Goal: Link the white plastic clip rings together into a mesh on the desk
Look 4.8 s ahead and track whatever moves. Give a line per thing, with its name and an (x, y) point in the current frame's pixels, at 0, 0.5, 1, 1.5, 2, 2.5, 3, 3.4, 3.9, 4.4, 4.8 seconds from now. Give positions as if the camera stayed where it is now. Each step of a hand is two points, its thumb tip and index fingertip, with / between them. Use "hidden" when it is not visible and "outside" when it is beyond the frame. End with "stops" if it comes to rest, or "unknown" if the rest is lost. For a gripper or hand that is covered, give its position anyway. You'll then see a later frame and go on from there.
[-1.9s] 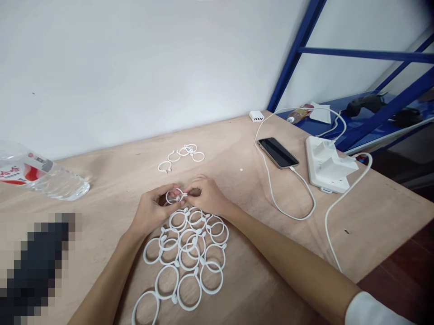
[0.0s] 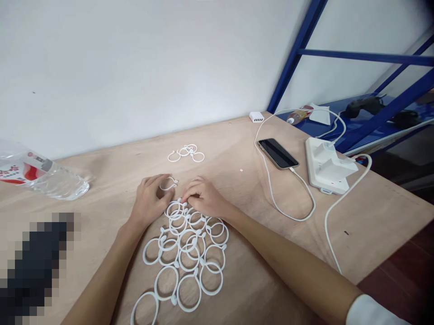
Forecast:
white plastic clip ring: (167, 183) (179, 192) (180, 194) (180, 201) (180, 201) hidden hidden hidden hidden hidden hidden
white plastic clip ring: (174, 157) (174, 157) (174, 157) (176, 158) (174, 194) (182, 195) (183, 199) (183, 201) (183, 201) hidden hidden
white plastic clip ring: (198, 157) (198, 157) (198, 157) (198, 157) (198, 157) (198, 157) (198, 157) (202, 157) (188, 178) (183, 186) (185, 187)
left hand: (173, 187)/(170, 174) (184, 196)/(184, 184) (186, 198)/(188, 187) (182, 166)/(178, 163) (178, 196)/(178, 189) (183, 201)/(187, 195) (183, 196)/(186, 188) (205, 160)/(204, 163) (189, 183)/(188, 185) (181, 195)/(180, 189) (182, 196)/(184, 186)
right hand: (191, 196)/(181, 204) (191, 191)/(183, 188) (189, 192)/(185, 195) (194, 192)/(180, 196) (190, 190)/(182, 182) (192, 193)/(189, 195) (194, 191)/(186, 194) (196, 186)/(188, 188) (194, 189)/(185, 192) (199, 185)/(191, 175) (192, 187)/(191, 184)

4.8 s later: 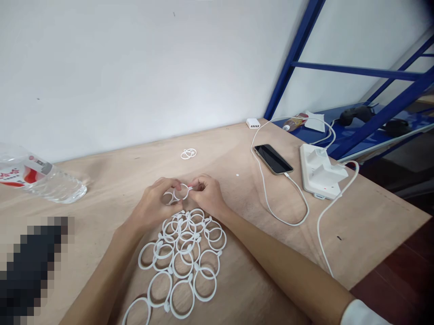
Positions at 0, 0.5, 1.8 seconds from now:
white plastic clip ring: (181, 191) (177, 196) (177, 204)
white plastic clip ring: (186, 154) (186, 154) (171, 180)
left hand: (178, 200)/(180, 190) (182, 199)/(185, 189) (170, 182)/(170, 185)

